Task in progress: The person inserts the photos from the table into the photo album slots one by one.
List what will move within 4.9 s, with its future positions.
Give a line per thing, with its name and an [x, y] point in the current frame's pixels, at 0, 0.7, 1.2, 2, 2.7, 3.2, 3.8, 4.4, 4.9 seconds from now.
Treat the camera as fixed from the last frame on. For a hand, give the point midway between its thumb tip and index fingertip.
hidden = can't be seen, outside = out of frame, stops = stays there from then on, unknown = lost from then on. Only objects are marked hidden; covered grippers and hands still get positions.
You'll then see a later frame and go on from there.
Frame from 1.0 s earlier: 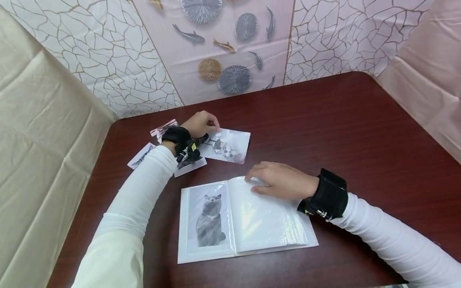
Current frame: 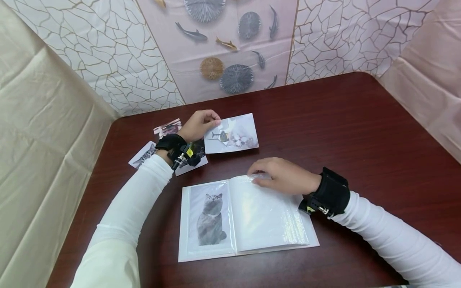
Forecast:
pale photo of a kitten with a toy: [231, 134] [235, 153] [236, 160] [240, 148] [237, 138] [236, 136] [228, 133] [229, 136] [226, 137]
left hand: [225, 122] [236, 132] [239, 135] [221, 144] [221, 143] [231, 152] [225, 148] [225, 151] [221, 153]
right hand: [256, 178] [269, 155] [269, 162] [272, 157] [271, 155] [269, 157] [258, 171] [254, 174] [252, 175]

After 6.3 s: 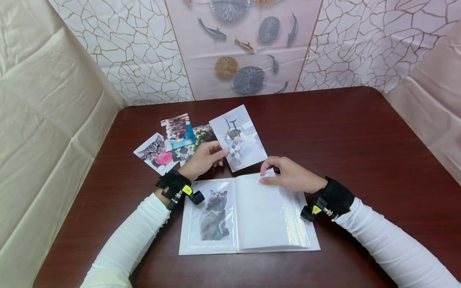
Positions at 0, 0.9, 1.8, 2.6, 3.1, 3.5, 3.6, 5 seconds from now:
pale photo of a kitten with a toy: [238, 138] [241, 143] [249, 145] [248, 146] [249, 147] [248, 148] [248, 149] [250, 155]
left hand: [232, 153] [233, 154] [240, 156] [241, 158] [235, 135] [237, 134] [238, 135] [240, 140]
right hand: [265, 178] [269, 173] [266, 166] stops

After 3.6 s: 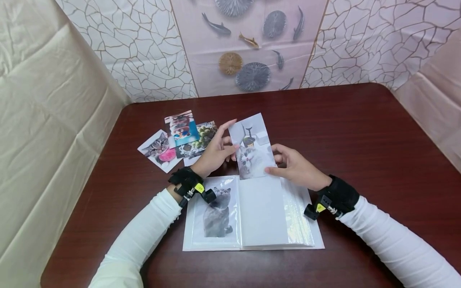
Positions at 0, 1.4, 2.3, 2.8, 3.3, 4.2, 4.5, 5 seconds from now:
pale photo of a kitten with a toy: [252, 146] [254, 152] [255, 156] [256, 157] [255, 157] [257, 164] stops
left hand: [242, 132] [244, 137] [246, 140] [246, 142] [247, 141] [248, 144] stops

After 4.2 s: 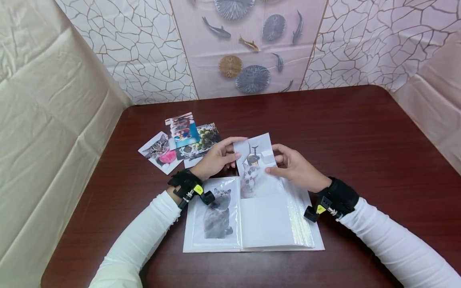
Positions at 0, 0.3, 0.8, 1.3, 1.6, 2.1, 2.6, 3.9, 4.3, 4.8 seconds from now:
pale photo of a kitten with a toy: [256, 166] [256, 166] [256, 168] [256, 169] [256, 169] [256, 169] [256, 170] [257, 177] stops
left hand: [248, 146] [248, 146] [249, 147] [249, 148] [250, 147] [251, 148] [251, 149] [253, 155] stops

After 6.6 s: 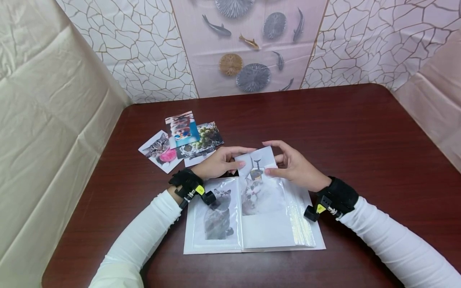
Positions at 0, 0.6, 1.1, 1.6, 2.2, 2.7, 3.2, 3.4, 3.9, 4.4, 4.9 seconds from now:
pale photo of a kitten with a toy: [259, 182] [260, 185] [261, 190] [261, 192] [262, 197] [263, 198] [263, 200] [263, 202] [264, 205] stops
left hand: [253, 157] [254, 160] [255, 162] [256, 164] [257, 167] stops
right hand: [269, 158] [269, 162] [269, 164] [269, 165] [270, 166] [270, 167] [270, 168] stops

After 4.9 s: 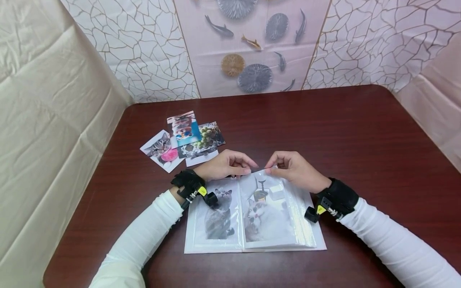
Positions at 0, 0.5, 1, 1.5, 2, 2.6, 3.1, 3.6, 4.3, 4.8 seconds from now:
left hand: [256, 169] [256, 169] [256, 168] [256, 168] [255, 168] [256, 169] [256, 170] [252, 172] [238, 167] [225, 165]

